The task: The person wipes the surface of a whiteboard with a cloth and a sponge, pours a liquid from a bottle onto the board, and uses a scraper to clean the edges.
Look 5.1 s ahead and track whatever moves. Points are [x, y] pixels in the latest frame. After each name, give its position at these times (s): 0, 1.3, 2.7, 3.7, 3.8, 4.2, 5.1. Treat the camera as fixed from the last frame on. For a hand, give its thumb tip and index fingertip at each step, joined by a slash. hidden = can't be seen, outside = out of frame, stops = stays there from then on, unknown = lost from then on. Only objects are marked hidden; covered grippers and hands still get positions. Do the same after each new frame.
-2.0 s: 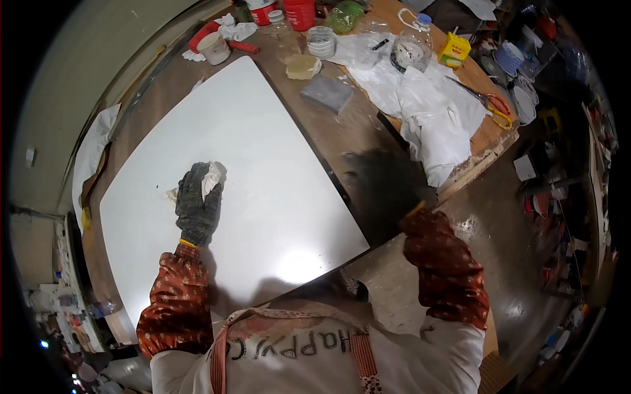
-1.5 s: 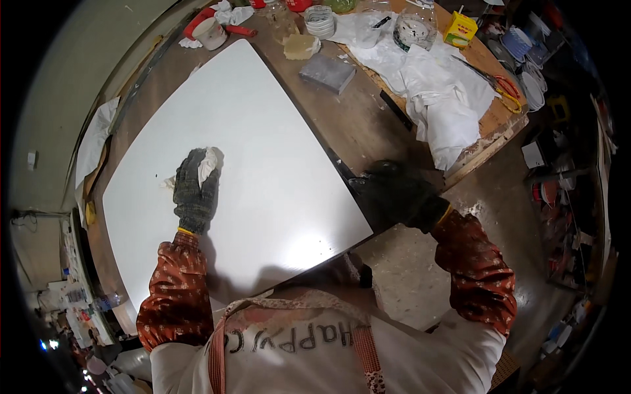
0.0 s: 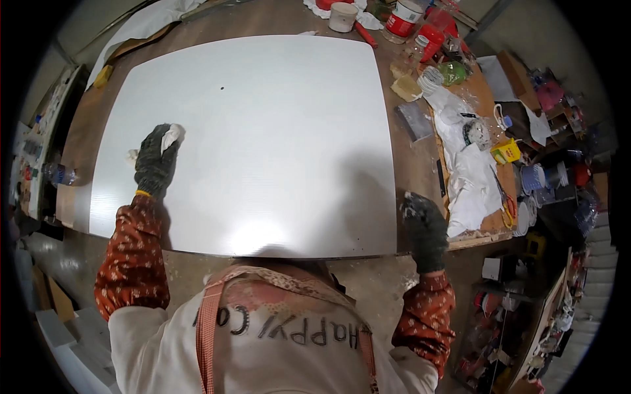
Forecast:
white wiping cloth: [166, 140] [183, 145] [183, 145] [189, 141] [188, 143] [158, 160] [153, 222]
small metal scraper blade: [407, 200] [396, 217] [328, 143] [328, 160] [314, 167] [254, 151] [206, 144]
left hand: [174, 138]/[173, 129] [187, 146]/[184, 131] [186, 147]/[183, 130] [192, 148]/[187, 130] [192, 149]/[187, 130] [161, 161]/[152, 149] [155, 221]/[152, 217]
right hand: [412, 209]/[411, 196] [392, 229]/[398, 214] [332, 155]/[335, 149] [334, 169]/[329, 155] [324, 181]/[316, 168] [260, 153]/[253, 148] [223, 147]/[210, 142]

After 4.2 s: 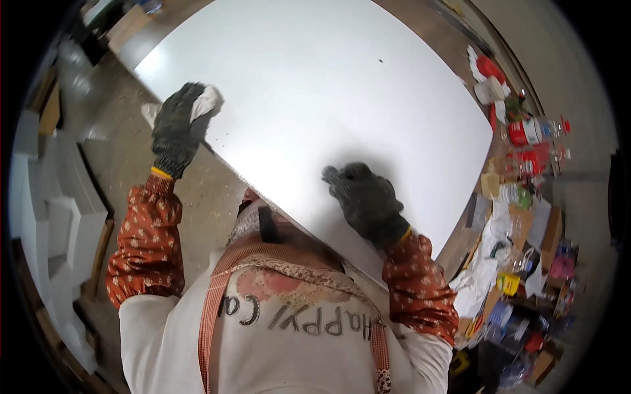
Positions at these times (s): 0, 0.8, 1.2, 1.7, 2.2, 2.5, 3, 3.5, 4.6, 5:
white wiping cloth: [200, 103] [164, 167] [167, 169] [167, 173] [160, 139] [173, 149] [175, 156] [215, 128] [198, 104] [196, 107]
small metal scraper blade: [327, 175] [277, 136] [244, 103] [243, 101] [287, 147] [264, 140] [203, 59] [185, 34] [179, 23] [202, 22]
left hand: [204, 107]/[200, 85] [168, 169]/[166, 159] [170, 174]/[167, 163] [173, 179]/[169, 165] [164, 147]/[157, 127] [180, 153]/[171, 132] [183, 163]/[170, 142] [264, 157]/[270, 145] [229, 124]/[241, 111] [205, 103]/[216, 85]
right hand: [333, 184]/[328, 171] [297, 157]/[284, 138] [263, 126]/[246, 107] [256, 115]/[239, 100] [301, 163]/[286, 143] [277, 158]/[263, 136] [212, 70]/[212, 64] [186, 40]/[188, 36] [178, 26]/[180, 22] [206, 26]/[205, 18]

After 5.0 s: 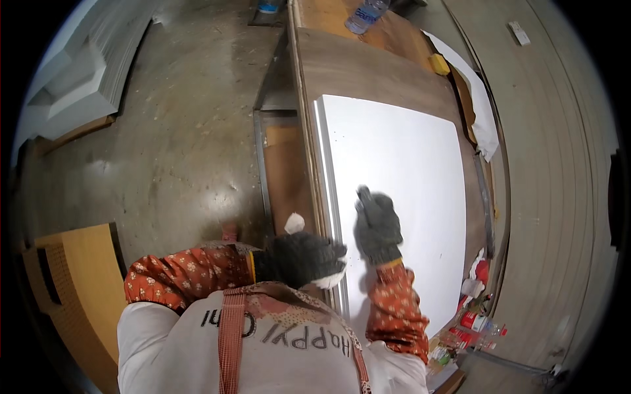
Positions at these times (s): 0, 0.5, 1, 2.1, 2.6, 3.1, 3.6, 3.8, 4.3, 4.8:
white wiping cloth: [315, 266] [348, 140] [358, 152] [397, 118] [396, 118] [398, 120] [397, 119] [395, 121] [400, 189] [435, 107]
small metal scraper blade: [361, 192] [422, 273] [442, 251] [419, 166] [433, 172] [434, 169] [423, 167] [442, 171] [435, 256] [428, 271]
left hand: [326, 275]/[339, 265] [350, 148]/[360, 143] [352, 162]/[366, 148] [394, 120]/[406, 114] [389, 119]/[404, 112] [391, 122]/[405, 115] [391, 121]/[403, 115] [389, 123]/[401, 117] [387, 180]/[414, 188] [438, 116]/[430, 111]
right hand: [363, 204]/[365, 189] [416, 276]/[426, 271] [441, 257]/[443, 252] [415, 172]/[421, 170] [425, 172]/[430, 175] [423, 170]/[429, 171] [422, 169]/[427, 172] [434, 171]/[436, 177] [430, 250]/[433, 255] [427, 272]/[431, 276]

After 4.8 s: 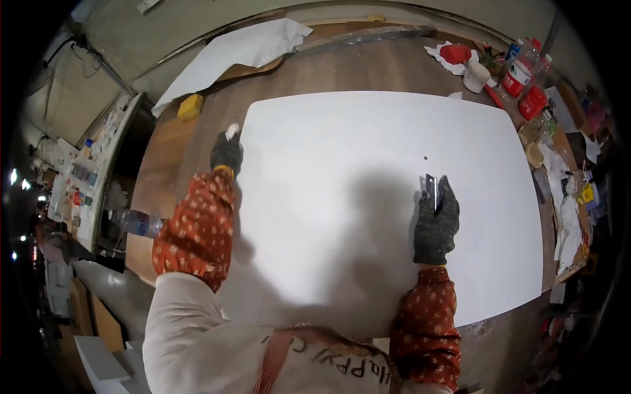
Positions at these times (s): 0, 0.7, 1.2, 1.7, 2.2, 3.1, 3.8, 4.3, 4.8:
white wiping cloth: [232, 132] [241, 195] [240, 199] [241, 194] [232, 194] [230, 192] [238, 185] [218, 234] [354, 272]
small metal scraper blade: [431, 187] [291, 171] [298, 109] hidden hidden hidden [488, 262] [425, 268] [537, 251]
left hand: [241, 129]/[238, 135] [244, 203]/[232, 189] [246, 206]/[232, 188] [241, 204]/[228, 187] [233, 199]/[223, 187] [236, 190]/[233, 185] [240, 187]/[240, 180] [221, 234]/[219, 227] [352, 278]/[348, 262]
right hand: [430, 192]/[439, 180] [296, 174]/[305, 174] [299, 116]/[302, 116] [415, 110]/[417, 108] [339, 142]/[337, 136] [349, 173]/[348, 172] [483, 272]/[485, 266] [424, 280]/[427, 272] [533, 254]/[536, 246]

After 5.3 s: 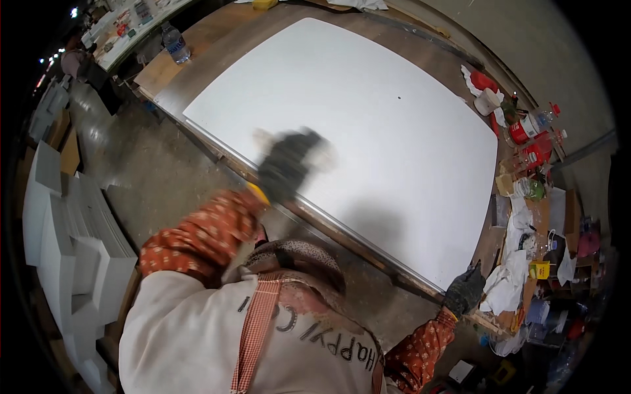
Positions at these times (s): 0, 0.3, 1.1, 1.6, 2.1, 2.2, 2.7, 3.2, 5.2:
white wiping cloth: [314, 156] [205, 108] [207, 111] [206, 115] [189, 152] [192, 171] [180, 208] [286, 140] [280, 109]
small metal scraper blade: [476, 265] [459, 234] [299, 77] [321, 55] [247, 121] [275, 99] [206, 127] [399, 150] hidden
left hand: [314, 162]/[319, 144] [206, 110]/[203, 103] [209, 116]/[209, 103] [206, 118]/[205, 108] [193, 161]/[179, 147] [196, 180]/[181, 166] [164, 201]/[169, 194] [286, 149]/[296, 128] [274, 121]/[285, 103]
right hand: [473, 269]/[478, 263] [454, 241]/[462, 231] [301, 86]/[300, 79] [320, 61]/[322, 57] [253, 130]/[254, 127] [278, 108]/[278, 103] [219, 127]/[218, 125] [396, 159]/[400, 150] [459, 167]/[480, 173]

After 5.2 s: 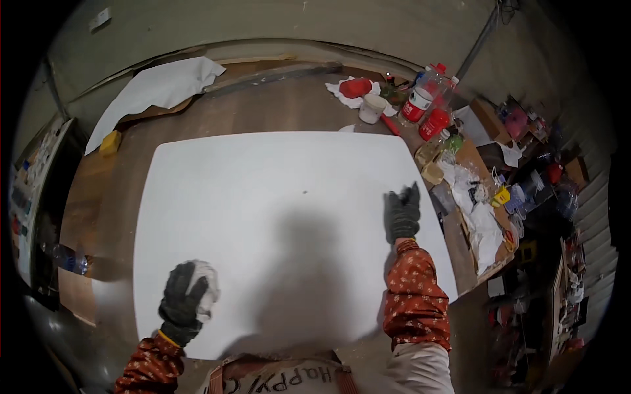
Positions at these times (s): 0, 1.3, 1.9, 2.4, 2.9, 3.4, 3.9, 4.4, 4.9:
white wiping cloth: [203, 288] [174, 260] [184, 254] [178, 253] [183, 255] [215, 216] [184, 190] [214, 209] [228, 234]
clear bottle with white cap and yellowish liquid: [431, 149] [391, 158] [356, 204] [244, 262] [218, 280] [268, 233] [337, 212] stops
left hand: [208, 302]/[202, 280] [188, 267]/[176, 257] [186, 261]/[178, 247] [166, 254]/[173, 236] [184, 255]/[188, 234] [217, 218]/[214, 204] [197, 198]/[200, 197] [213, 206]/[216, 200] [231, 253]/[233, 231]
right hand: [381, 196]/[402, 183] [359, 150]/[363, 132] [351, 207]/[364, 181] [258, 268]/[260, 220] [232, 287]/[224, 267] [274, 240]/[275, 217] [318, 225]/[346, 201] [316, 227]/[346, 202] [311, 229]/[339, 199]

